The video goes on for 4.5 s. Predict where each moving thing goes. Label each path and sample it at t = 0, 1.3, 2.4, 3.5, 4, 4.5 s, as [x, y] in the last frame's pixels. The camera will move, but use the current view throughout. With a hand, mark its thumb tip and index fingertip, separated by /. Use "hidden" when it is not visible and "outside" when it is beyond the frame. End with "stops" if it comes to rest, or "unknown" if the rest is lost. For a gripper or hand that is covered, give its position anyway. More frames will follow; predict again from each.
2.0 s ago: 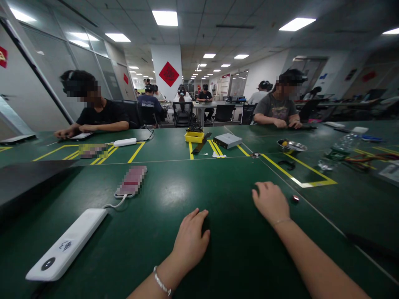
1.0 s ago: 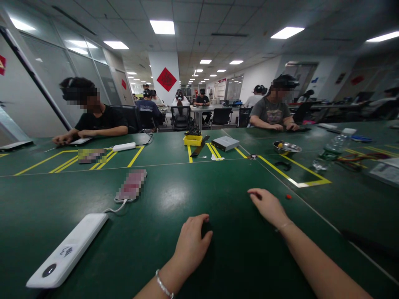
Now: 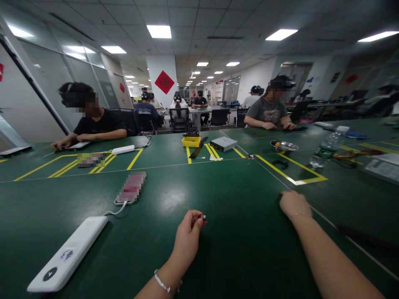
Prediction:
small metal switch body: [204, 218] [205, 216] [202, 219] hidden [292, 197] hidden
small red cap: hidden [212, 213] [203, 215] hidden [290, 196] hidden
left hand: [202, 219]/[203, 217] [203, 219]/[205, 219] [202, 221]/[203, 220] [199, 222]/[196, 210] [200, 229]/[203, 211] [204, 235]/[208, 215]
right hand: [284, 197]/[280, 195] [214, 215]/[212, 209] [207, 220]/[203, 212] unknown

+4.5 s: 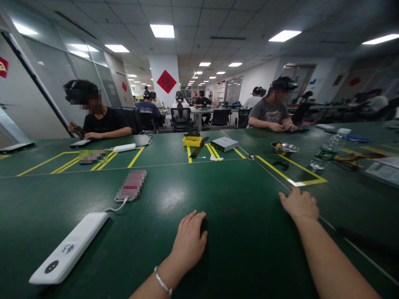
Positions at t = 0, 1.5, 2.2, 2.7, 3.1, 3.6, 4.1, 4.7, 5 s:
left hand: [203, 233]/[207, 214] [198, 215]/[202, 224] [200, 216]/[202, 222] [204, 222]/[204, 222] [201, 218]/[205, 226] [203, 222]/[204, 218] [205, 223]/[207, 221] [204, 223]/[204, 222] [202, 222]/[202, 222]
right hand: [280, 192]/[290, 190] [279, 194]/[279, 188] [244, 197]/[242, 196] [214, 212]/[213, 211] [212, 214]/[210, 217] [211, 214]/[210, 213] [209, 210]/[211, 221] [214, 209]/[205, 218] [211, 211]/[203, 217]

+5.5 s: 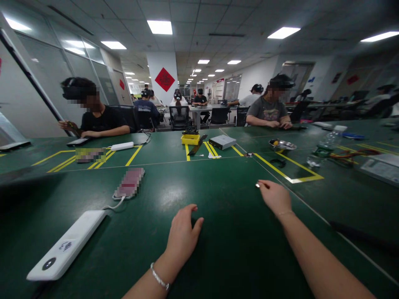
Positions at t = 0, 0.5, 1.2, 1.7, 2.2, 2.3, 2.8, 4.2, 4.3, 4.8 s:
small metal switch body: [257, 185] [268, 189] [286, 195] hidden hidden hidden hidden [201, 213] stops
small red cap: hidden hidden [284, 195] [284, 195] [284, 195] [284, 195] [284, 195] [223, 213] [217, 214] [209, 211]
left hand: [199, 219]/[197, 208] [199, 224]/[198, 211] [199, 226]/[202, 212] [200, 226]/[202, 212] [200, 226]/[202, 212] [199, 227]/[202, 212] [202, 224]/[205, 215] [198, 215]/[203, 213] stops
right hand: [259, 186]/[258, 185] [285, 185]/[284, 184] [216, 208]/[211, 200] [282, 192]/[286, 193] [279, 190]/[278, 191] [268, 188]/[265, 188] [204, 215]/[203, 216] [213, 210]/[213, 206] [212, 208]/[211, 207] [208, 218]/[208, 210]

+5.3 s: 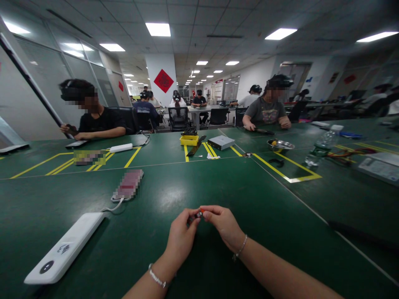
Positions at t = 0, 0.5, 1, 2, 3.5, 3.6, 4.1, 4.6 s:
small red cap: [203, 211] [200, 210] [198, 211] hidden hidden hidden hidden [290, 197]
left hand: [198, 218]/[201, 214] [196, 218]/[197, 214] [195, 218]/[196, 213] [192, 216]/[190, 206] [198, 224]/[201, 214] [198, 225]/[201, 215] [198, 224]/[202, 215] [203, 221]/[204, 221]
right hand: [202, 214]/[200, 208] [202, 211]/[197, 209] [202, 213]/[196, 210] [289, 190]/[286, 192] [289, 196]/[281, 192] [287, 195]/[282, 191] [280, 188]/[277, 186] [201, 225]/[198, 222]

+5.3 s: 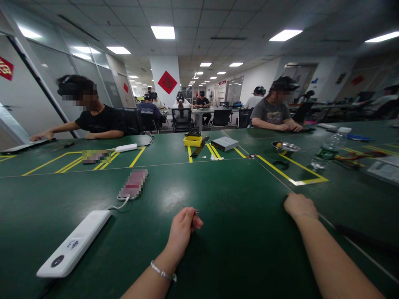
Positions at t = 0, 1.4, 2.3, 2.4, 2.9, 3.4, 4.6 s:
small metal switch body: [196, 212] [202, 214] [205, 214] [204, 214] [203, 215] [234, 191] [294, 199]
small red cap: hidden [215, 211] [209, 210] [208, 212] [207, 213] hidden [290, 198]
left hand: [194, 207]/[198, 216] [201, 217]/[203, 212] [202, 219]/[202, 213] [201, 219]/[201, 214] [201, 220]/[200, 216] [201, 219]/[197, 206] [200, 224]/[200, 206]
right hand: [288, 199]/[286, 199] [216, 210]/[212, 210] [210, 211]/[206, 209] [210, 213]/[205, 210] [210, 216]/[204, 213] [237, 189]/[235, 188] [237, 196]/[233, 187]

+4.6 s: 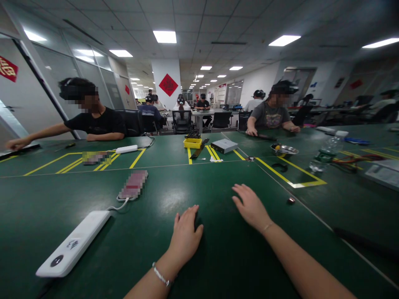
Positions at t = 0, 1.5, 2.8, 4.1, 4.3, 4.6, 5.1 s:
small metal switch body: [291, 201] hidden hidden [199, 213] [200, 216] [202, 217] [198, 217]
small red cap: [289, 199] [289, 199] [289, 199] [222, 210] [208, 213] [207, 213] [204, 214]
left hand: [198, 226]/[199, 207] [201, 231]/[204, 215] [204, 223]/[204, 223] [201, 218]/[201, 212] [200, 219]/[202, 215] [202, 221]/[203, 217] [200, 220]/[200, 216]
right hand: [235, 197]/[232, 188] [283, 195]/[280, 193] [208, 226]/[204, 223] [216, 206]/[213, 204] [209, 213]/[210, 211] [205, 216]/[206, 211] [207, 214]/[200, 211]

